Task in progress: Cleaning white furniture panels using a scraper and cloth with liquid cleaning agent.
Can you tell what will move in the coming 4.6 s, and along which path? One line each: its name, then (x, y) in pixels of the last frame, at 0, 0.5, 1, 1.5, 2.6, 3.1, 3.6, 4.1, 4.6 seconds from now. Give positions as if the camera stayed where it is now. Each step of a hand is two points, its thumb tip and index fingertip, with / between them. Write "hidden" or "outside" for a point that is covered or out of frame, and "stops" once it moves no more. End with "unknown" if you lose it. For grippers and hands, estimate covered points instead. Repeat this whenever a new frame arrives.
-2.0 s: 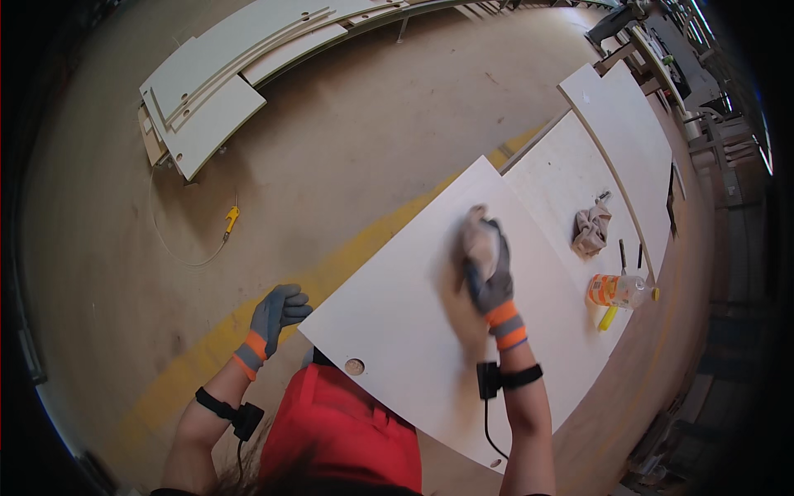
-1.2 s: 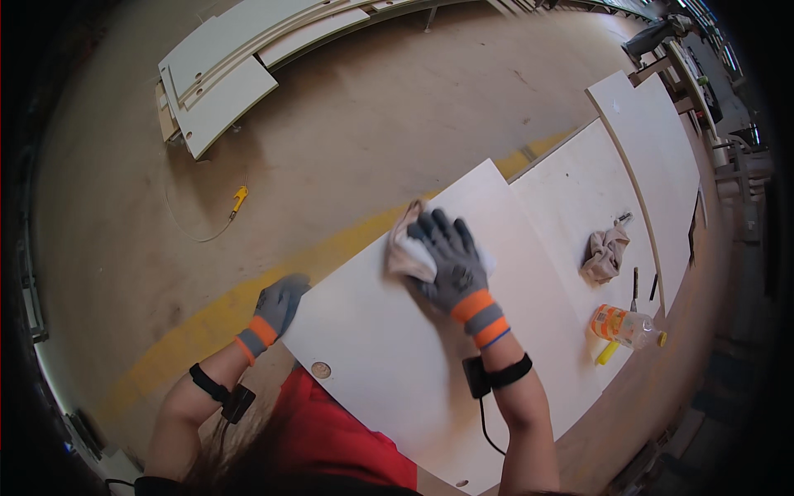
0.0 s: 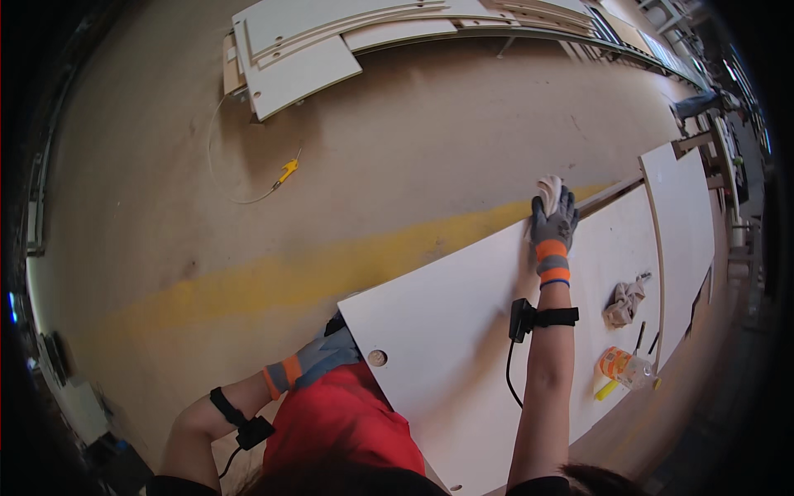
white wiping cloth: (550, 195) (305, 354) (325, 319) (325, 297) (379, 261) (680, 375) (658, 386) (647, 384) (647, 384)
left hand: (354, 350)/(368, 331) (311, 327)/(319, 326) (319, 312)/(331, 297) (301, 297)/(311, 291) (321, 284)/(329, 274) (350, 252)/(348, 261) (348, 270)/(352, 267) (230, 198)/(235, 198) (243, 163)/(243, 170)
right hand: (535, 202)/(562, 188) (307, 369)/(309, 334) (336, 347)/(338, 310) (330, 326)/(328, 292) (379, 285)/(374, 266) (662, 378)/(681, 380) (640, 390)/(680, 396) (520, 248)/(517, 254) (526, 255)/(509, 263)

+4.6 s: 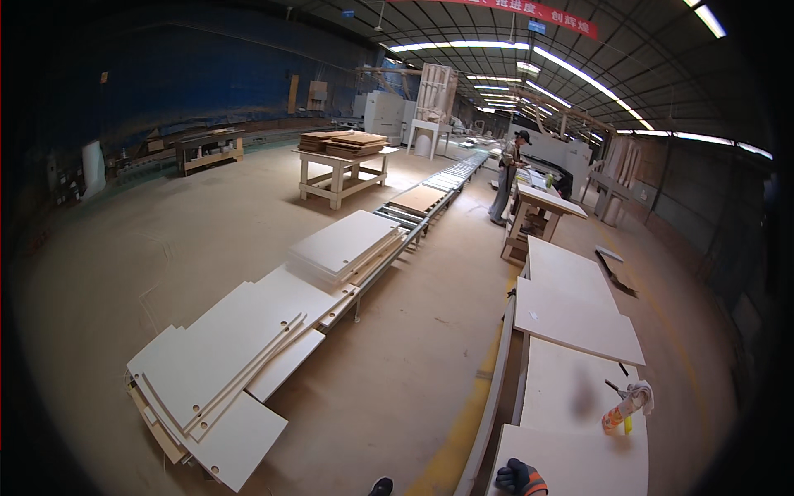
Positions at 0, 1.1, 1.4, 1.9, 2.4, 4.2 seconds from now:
short white wax crayon: hidden (579, 374) (578, 383) (573, 352) (569, 348) (545, 358)
long white wax crayon: hidden (583, 375) (583, 375) (583, 375) (583, 375) (587, 336)
left hand: outside (511, 371)/(511, 378) (516, 362)/(517, 370) (561, 341)/(569, 340) (565, 350)/(575, 349) (542, 365)/(540, 368)
right hand: (512, 460)/(509, 472) (555, 405)/(563, 406) (568, 393)/(579, 394) (567, 364)/(574, 358) (558, 364)/(568, 360) (585, 347)/(588, 343)

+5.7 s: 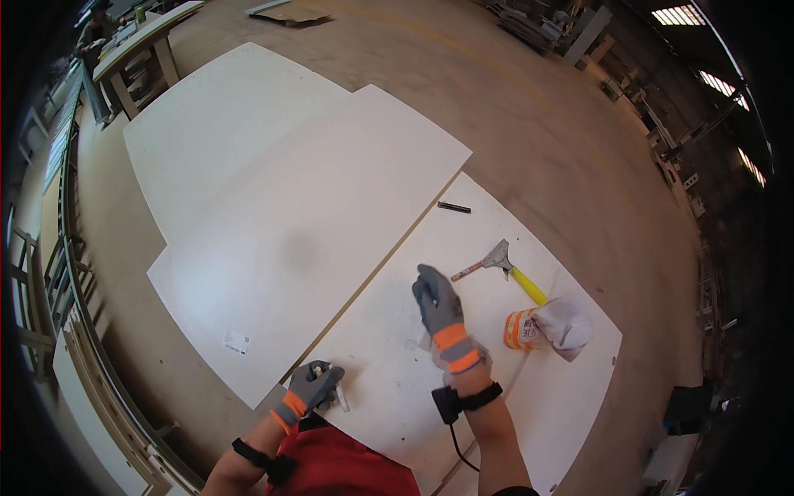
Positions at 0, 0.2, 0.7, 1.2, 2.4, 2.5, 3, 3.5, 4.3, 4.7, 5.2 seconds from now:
short white wax crayon: (318, 371) (317, 372) (314, 369) (315, 367) (319, 366) (320, 365) (319, 365) (311, 374) (299, 425) (327, 433) (343, 460)
long white wax crayon: (341, 397) (341, 394) (338, 389) (338, 386) (341, 385) (342, 384) (342, 382) (336, 394) (309, 453) (335, 459) (349, 478)
red-labelled crayon stick: (466, 272) (466, 272) (466, 272) (466, 272) (424, 294) (422, 296) (434, 251) stops
thin metal blade: hidden hidden hidden (501, 268) (420, 287) (420, 288) (423, 300) (427, 313) (373, 402) (361, 419) (358, 446)
left hand: (340, 371)/(340, 378) (339, 369)/(338, 375) (332, 368)/(331, 373) (333, 367)/(332, 372) (342, 364)/(340, 370) (343, 363)/(340, 369) (340, 361)/(339, 368) (331, 372)/(331, 378) (315, 431)/(318, 442) (342, 441)/(355, 433) (353, 467)/(360, 464)
right hand: (415, 296)/(420, 279) (441, 234)/(448, 219) (476, 276)/(501, 268) (476, 279)/(493, 270) (431, 308)/(449, 304) (425, 305)/(447, 304) (423, 285)/(443, 292) (393, 339)/(389, 315) (351, 440)/(367, 418) (370, 440)/(372, 436) (362, 476)/(360, 470)

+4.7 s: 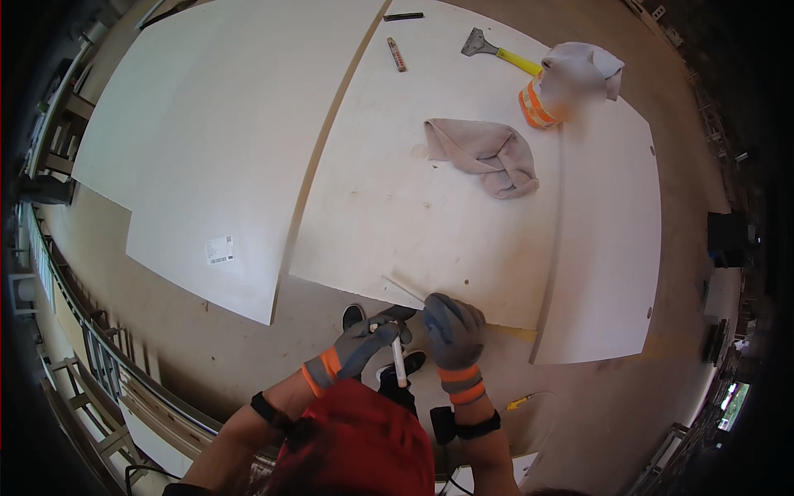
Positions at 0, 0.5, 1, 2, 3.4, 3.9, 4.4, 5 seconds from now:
short white wax crayon: (373, 327) (409, 357) (398, 367) (375, 386) (394, 372) (452, 405) (520, 415) (565, 389)
long white wax crayon: (398, 360) (429, 380) (416, 381) (389, 380) (416, 364) (471, 399) (533, 414) (577, 386)
thin metal blade: (406, 288) (422, 332) (447, 336) (455, 320) hidden hidden hidden hidden
left hand: (394, 328)/(409, 313) (424, 362)/(433, 355) (428, 386)/(425, 366) (389, 384)/(399, 387) (413, 376)/(420, 376) (470, 407)/(487, 400) (523, 424)/(538, 407) (567, 400)/(580, 380)
right hand: (429, 314)/(429, 304) (442, 370)/(436, 364) (438, 349)/(439, 333) (441, 331)/(444, 308) (464, 360)/(439, 351) (487, 407)/(493, 377) (533, 426)/(543, 404) (583, 398)/(589, 373)

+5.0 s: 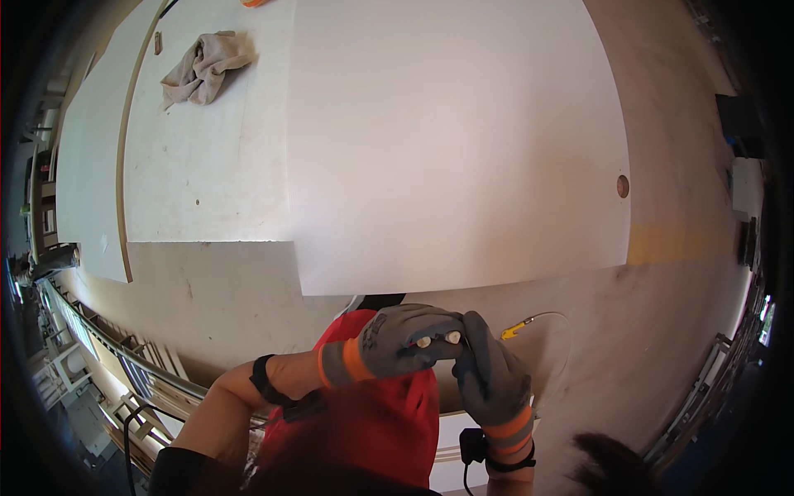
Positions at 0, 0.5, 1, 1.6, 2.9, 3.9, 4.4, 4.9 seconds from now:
short white wax crayon: (423, 342) (501, 337) (570, 291) (581, 284) (589, 311) (598, 308) (580, 305) (582, 306)
long white wax crayon: (453, 337) (522, 328) (592, 286) (604, 282) (610, 304) (599, 297) stops
thin metal blade: hidden hidden (617, 299) hidden (617, 307) (611, 302) (621, 257) (621, 257)
left hand: (435, 360)/(457, 327) (520, 350)/(525, 324) (592, 296)/(593, 290) (602, 289)/(602, 296) (606, 319)/(614, 296) (602, 315)/(607, 288) (586, 312)/(601, 304) (595, 311)/(595, 295)
right hand: (473, 361)/(474, 316) (542, 351)/(545, 312) (609, 326)/(608, 298) (622, 311)/(615, 290) (623, 314)/(622, 287) (619, 309)/(621, 292) (628, 259)/(616, 260) (627, 258)/(618, 260)

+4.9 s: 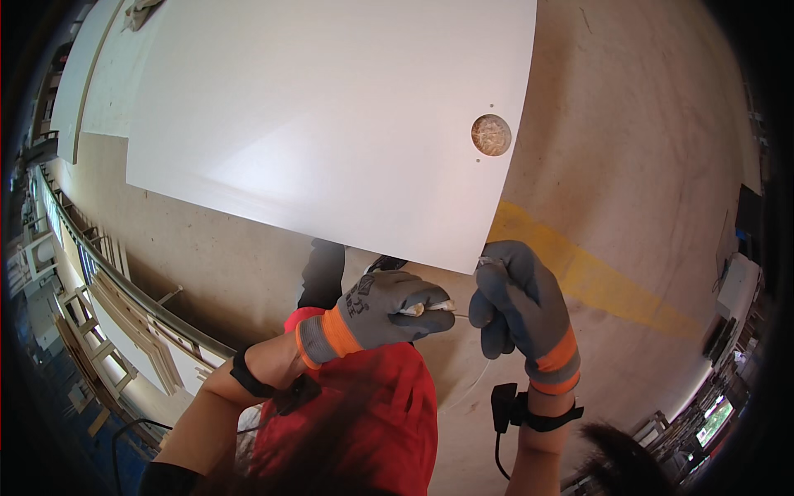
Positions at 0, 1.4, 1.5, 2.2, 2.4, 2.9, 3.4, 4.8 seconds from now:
short white wax crayon: (413, 310) (410, 320) (410, 320) (372, 330) (370, 332) (367, 329) (372, 329) hidden
long white wax crayon: (442, 306) (438, 315) (438, 315) (399, 328) (398, 329) (394, 327) (399, 326) hidden
left hand: (433, 327)/(441, 306) (426, 331)/(446, 327) (425, 333)/(446, 327) (381, 350)/(398, 321) (379, 352)/(400, 325) (378, 348)/(397, 321) (378, 348)/(401, 321) (321, 331)/(317, 313)
right hand: (492, 267)/(484, 267) (500, 296)/(476, 267) (500, 296)/(476, 267) (495, 283)/(472, 259) (490, 267)/(477, 265) (499, 285)/(477, 254) (504, 286)/(479, 253) (483, 205)/(472, 184)

